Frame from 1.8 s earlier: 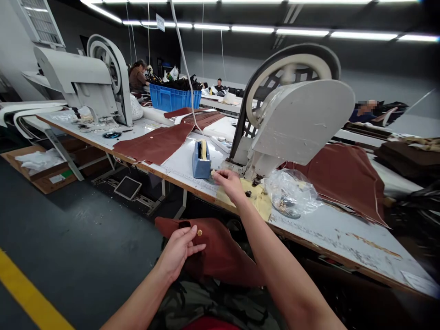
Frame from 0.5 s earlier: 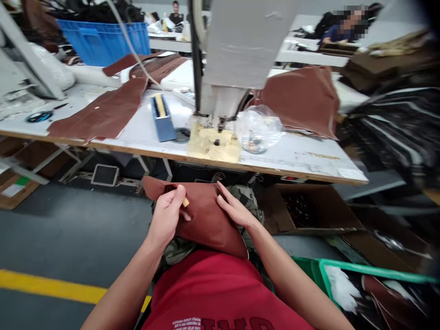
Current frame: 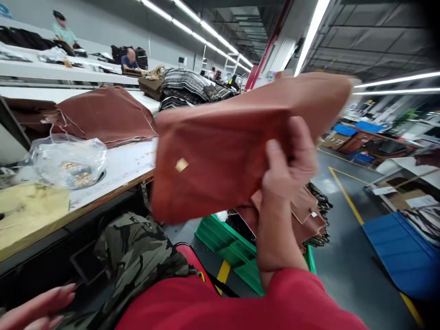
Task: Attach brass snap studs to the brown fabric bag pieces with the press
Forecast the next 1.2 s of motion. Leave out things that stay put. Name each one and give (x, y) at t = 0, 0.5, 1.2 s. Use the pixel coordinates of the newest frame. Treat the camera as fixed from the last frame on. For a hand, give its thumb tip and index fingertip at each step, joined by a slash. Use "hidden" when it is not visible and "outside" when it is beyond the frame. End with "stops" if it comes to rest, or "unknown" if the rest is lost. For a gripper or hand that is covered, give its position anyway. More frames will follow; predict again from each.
brown fabric bag piece: (237, 151) (275, 203) hidden
small piece of masking tape: (181, 165) (312, 215) hidden
right hand: (275, 141)/(288, 116) (209, 205)/(210, 201) (68, 167)/(73, 165)

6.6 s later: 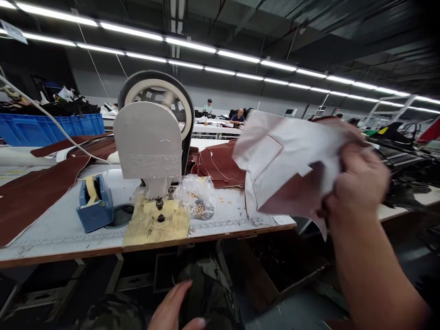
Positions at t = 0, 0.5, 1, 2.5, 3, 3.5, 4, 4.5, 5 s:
brown fabric bag piece: (292, 170) (276, 321) hidden outside outside outside outside outside outside

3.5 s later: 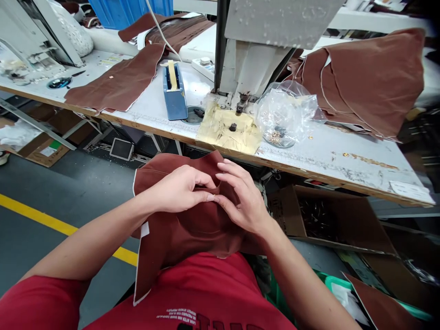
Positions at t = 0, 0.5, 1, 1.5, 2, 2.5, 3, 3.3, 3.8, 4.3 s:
brown fabric bag piece: (192, 220) (205, 200) (210, 200) (211, 199) (230, 234) (225, 246) (224, 249) (224, 249) (223, 247) (222, 246)
brass snap stud: hidden hidden hidden hidden (231, 187) (226, 201) (225, 204) (225, 204) (223, 203) (221, 203)
left hand: (217, 198)/(216, 199) (210, 223)/(219, 219) (212, 229)/(220, 224) (212, 227)/(221, 224) (231, 187)/(232, 175) (227, 202)/(226, 189) (226, 206)/(226, 190) (226, 207)/(226, 191) (225, 205)/(224, 192) (222, 205)/(222, 191)
right hand: (217, 198)/(216, 181) (230, 226)/(226, 220) (232, 229)/(225, 224) (228, 230)/(225, 226) (238, 188)/(229, 176) (227, 205)/(222, 192) (227, 210)/(220, 191) (229, 209)/(219, 191) (227, 207)/(218, 192) (227, 206)/(217, 192)

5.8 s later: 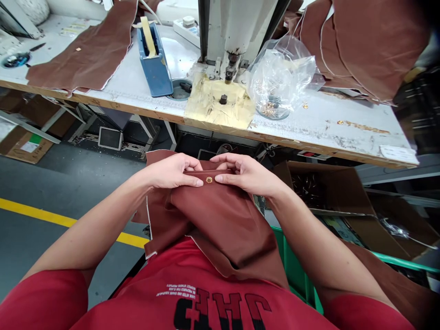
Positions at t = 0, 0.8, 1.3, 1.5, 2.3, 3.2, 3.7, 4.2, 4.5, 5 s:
brown fabric bag piece: (214, 218) (194, 191) (201, 185) (209, 174) (220, 140) (220, 131) (222, 127) (221, 130) (220, 138) (198, 156)
left hand: (206, 184)/(203, 181) (207, 173)/(212, 167) (209, 132)/(208, 141) (215, 109)/(210, 122) (218, 97)/(216, 100) (219, 92)/(217, 98) (217, 94)/(217, 97) (220, 91)/(217, 99) (218, 95)/(216, 99) (208, 115)/(213, 124)
right hand: (217, 177)/(211, 162) (212, 166)/(209, 152) (227, 137)/(222, 141) (232, 112)/(228, 124) (236, 94)/(234, 106) (235, 94)/(233, 105) (236, 95)/(236, 107) (236, 96)/(234, 107) (235, 96)/(233, 106) (217, 118)/(212, 120)

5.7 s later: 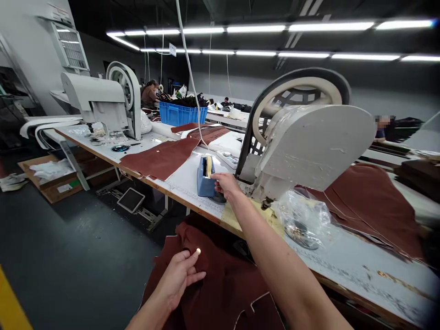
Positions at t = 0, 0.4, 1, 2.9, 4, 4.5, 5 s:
brown fabric bag piece: (210, 280) (205, 283) (206, 299) hidden hidden hidden hidden
brown fabric bag piece: hidden hidden hidden (214, 280) (226, 309) (221, 321) (227, 321)
small piece of masking tape: hidden (209, 181) (213, 193) hidden hidden hidden hidden
left hand: (200, 251)/(200, 255) (199, 254)/(199, 259) (198, 250)/(202, 259) (201, 204)/(201, 209) (220, 291)/(218, 295) (216, 283)/(215, 283) (211, 300)/(212, 286)
right hand: (209, 176)/(211, 177) (210, 178)/(211, 181) (211, 194)/(210, 200) (300, 221)/(298, 220) (289, 218)/(283, 213) (329, 243)/(331, 245) (350, 253)/(349, 247)

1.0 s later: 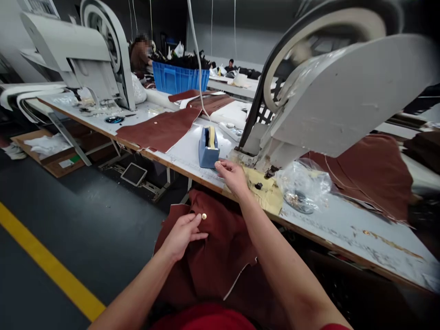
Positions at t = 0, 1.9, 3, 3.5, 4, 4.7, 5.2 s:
brown fabric bag piece: hidden (218, 238) (225, 259) (222, 267) (226, 267) (221, 263) (228, 263)
left hand: (203, 215)/(206, 222) (204, 174)/(205, 179) (221, 247)/(219, 250) (217, 241)/(216, 241) (213, 253)/(214, 243) (207, 283)/(210, 286) (215, 249)/(201, 253)
right hand: (215, 165)/(214, 170) (301, 191)/(299, 190) (294, 186)/(288, 182) (326, 209)/(327, 211) (345, 217)/(345, 212) (256, 257)/(249, 255) (256, 259)/(251, 253)

